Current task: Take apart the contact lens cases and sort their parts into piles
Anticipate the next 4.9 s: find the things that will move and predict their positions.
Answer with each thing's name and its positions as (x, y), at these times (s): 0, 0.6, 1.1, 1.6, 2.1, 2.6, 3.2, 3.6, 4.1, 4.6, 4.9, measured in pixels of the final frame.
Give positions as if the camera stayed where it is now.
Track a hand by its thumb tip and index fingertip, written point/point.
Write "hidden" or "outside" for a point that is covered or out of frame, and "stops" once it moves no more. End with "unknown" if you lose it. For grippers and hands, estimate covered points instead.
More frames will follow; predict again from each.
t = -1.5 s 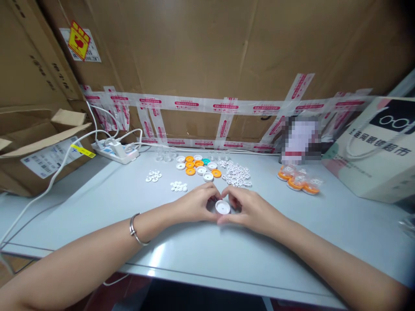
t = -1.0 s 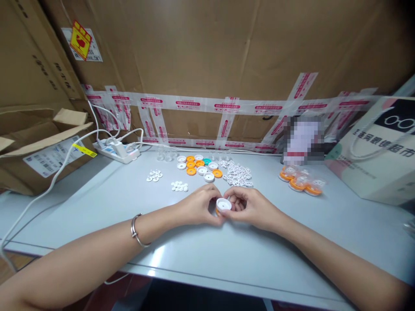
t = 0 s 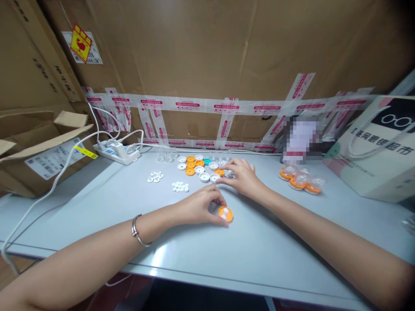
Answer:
orange round case base: (226, 214) (226, 213) (226, 212) (226, 212) (224, 209) (224, 209) (222, 208) (223, 211) (219, 202) (218, 197) (218, 197)
small white plug: (224, 215) (224, 213) (226, 208) (220, 201) (214, 194) hidden hidden hidden hidden hidden hidden
small white plug: hidden hidden hidden hidden hidden hidden (224, 210) (222, 206) (220, 201) (222, 187) (219, 186)
left hand: (228, 227)/(227, 210) (229, 223)/(227, 206) (227, 210)/(226, 210) (226, 211)/(220, 213) (211, 195)/(212, 197) (184, 178)/(185, 182) (224, 214)/(221, 202) (228, 218)/(220, 209) (219, 206)/(219, 201) (221, 190)/(225, 185) (215, 184)/(217, 184)
right hand: (217, 180)/(218, 172) (228, 212)/(223, 216) (225, 210)/(227, 215) (227, 214)/(228, 215) (228, 215)/(227, 217) (230, 217)/(227, 216) (226, 215)/(225, 212) (227, 210)/(225, 211) (224, 200)/(224, 201) (224, 186)/(226, 184) (224, 185)/(227, 182)

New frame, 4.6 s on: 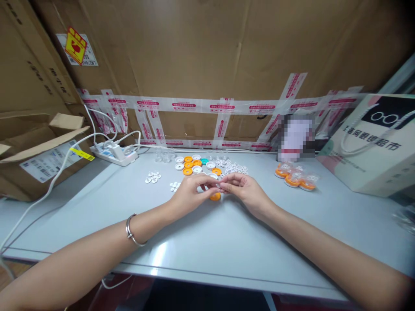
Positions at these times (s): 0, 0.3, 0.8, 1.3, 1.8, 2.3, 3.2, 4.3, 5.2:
small white plug: (219, 186) (215, 184) (178, 177) hidden hidden hidden hidden hidden hidden
left hand: (218, 189)/(221, 184) (212, 183)/(213, 183) (179, 178)/(179, 179) (197, 183)/(198, 182) (213, 197)/(212, 198) (215, 199)/(209, 202) (216, 199)/(209, 201) (209, 190)/(211, 192) (140, 169)/(141, 170)
right hand: (220, 184)/(223, 182) (220, 183)/(223, 180) (218, 204)/(217, 189) (216, 201)/(214, 194) (216, 203)/(213, 198) (219, 205)/(215, 203) (218, 204)/(213, 199) stops

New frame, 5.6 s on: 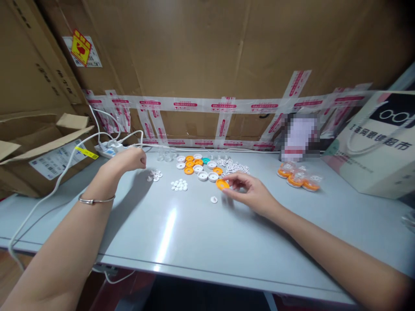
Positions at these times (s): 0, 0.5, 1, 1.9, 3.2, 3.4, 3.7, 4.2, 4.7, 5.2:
orange round case base: (222, 185) (229, 197) (228, 196) (211, 186) (210, 182) stops
orange round case lid: (295, 181) (295, 181) (295, 181) (295, 181) (277, 187) (246, 197) (221, 197) (213, 199) (218, 203) (216, 203)
white round case base: hidden hidden hidden hidden (275, 192) (245, 202) hidden hidden hidden hidden
clear plastic cap: hidden hidden (296, 175) (296, 175) (281, 180) (250, 190) (222, 190) (217, 192) (221, 187) (240, 170)
left hand: (143, 166)/(142, 167) (212, 199)/(212, 194) (215, 201)/(216, 202) (157, 168)/(159, 170) (179, 160)/(172, 165) (193, 175)/(192, 183) (221, 217)/(218, 199) (220, 206)/(213, 201) (220, 209)/(218, 206) (218, 210)/(219, 205)
right hand: (224, 192)/(222, 183) (232, 202)/(229, 195) (231, 204)/(226, 192) (212, 190)/(210, 187) (280, 182)/(280, 178) (248, 193)/(249, 188) (220, 193)/(226, 190) (215, 199)/(217, 190) (219, 189)/(221, 185) (236, 171)/(238, 164)

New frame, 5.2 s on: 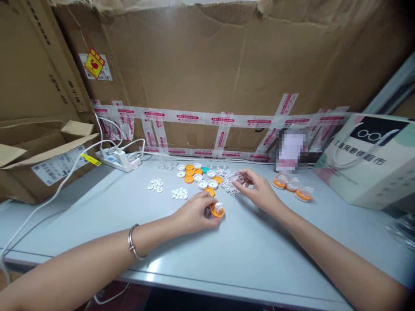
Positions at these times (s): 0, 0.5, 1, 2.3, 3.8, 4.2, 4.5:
clear plastic cap: (239, 180) (237, 164) hidden hidden hidden hidden hidden
white lens basket holder: (219, 206) (218, 206) (219, 205) (222, 190) (222, 199) (214, 186) (213, 186)
small white lens basket: hidden hidden hidden hidden hidden (228, 196) (247, 177)
left hand: (219, 218)/(220, 213) (218, 219)/(221, 211) (219, 218)/(219, 209) (223, 206)/(220, 191) (218, 200)/(226, 196) (217, 194)/(219, 192) (212, 190)/(217, 185)
right hand: (235, 181)/(236, 174) (234, 166)/(237, 159) (228, 179)/(228, 175) (223, 194)/(223, 188) (225, 194)/(218, 196) (227, 190)/(230, 194) (246, 175)/(248, 177)

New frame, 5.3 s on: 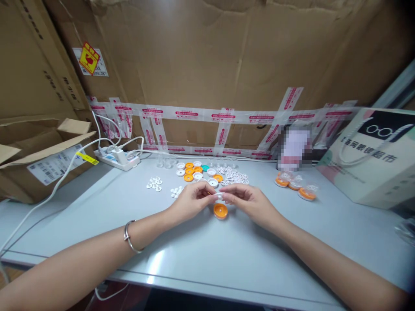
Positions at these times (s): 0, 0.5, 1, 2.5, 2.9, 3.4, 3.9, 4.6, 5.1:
orange round case lid: (220, 211) (220, 211) (220, 211) (220, 211) (221, 210) (221, 207) (220, 192) stops
white round case base: hidden hidden hidden (220, 218) (219, 217) (215, 214) (213, 214) (214, 214) (216, 210)
white lens basket holder: (219, 196) (223, 200) (222, 198) (247, 179) hidden hidden hidden hidden hidden
left hand: (219, 196)/(216, 197) (216, 200)/(220, 203) (215, 199)/(218, 201) (222, 225)/(221, 205) (223, 224)/(220, 207) (217, 222)/(220, 210) (210, 222)/(215, 212) (211, 221)/(217, 212) (214, 216)/(215, 207)
right hand: (224, 195)/(219, 192) (227, 200)/(222, 201) (223, 192)/(222, 198) (246, 176)/(248, 176) (216, 223)/(221, 207) (220, 216)/(219, 206) (222, 197)/(222, 193) (222, 193)/(218, 189) (218, 219)/(214, 207)

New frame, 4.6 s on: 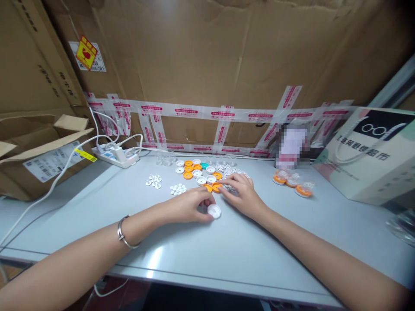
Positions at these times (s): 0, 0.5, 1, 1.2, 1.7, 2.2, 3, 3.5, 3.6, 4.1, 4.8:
left hand: (211, 217)/(216, 209) (214, 212)/(215, 204) (214, 209)/(214, 209) (212, 210)/(212, 209) (211, 211)/(211, 210) (198, 195)/(197, 196) (192, 188)/(193, 190) (214, 212)/(213, 212) (213, 212)/(213, 212) (209, 213)/(209, 214) (208, 207)/(205, 204)
right hand: (222, 190)/(218, 187) (218, 215)/(214, 204) (216, 215)/(214, 207) (216, 217)/(213, 208) (217, 217)/(213, 208) (216, 216)/(213, 208) (217, 217)/(213, 208) (213, 220)/(215, 206) (216, 220)/(212, 206) (215, 218)/(213, 210) (215, 218)/(215, 211)

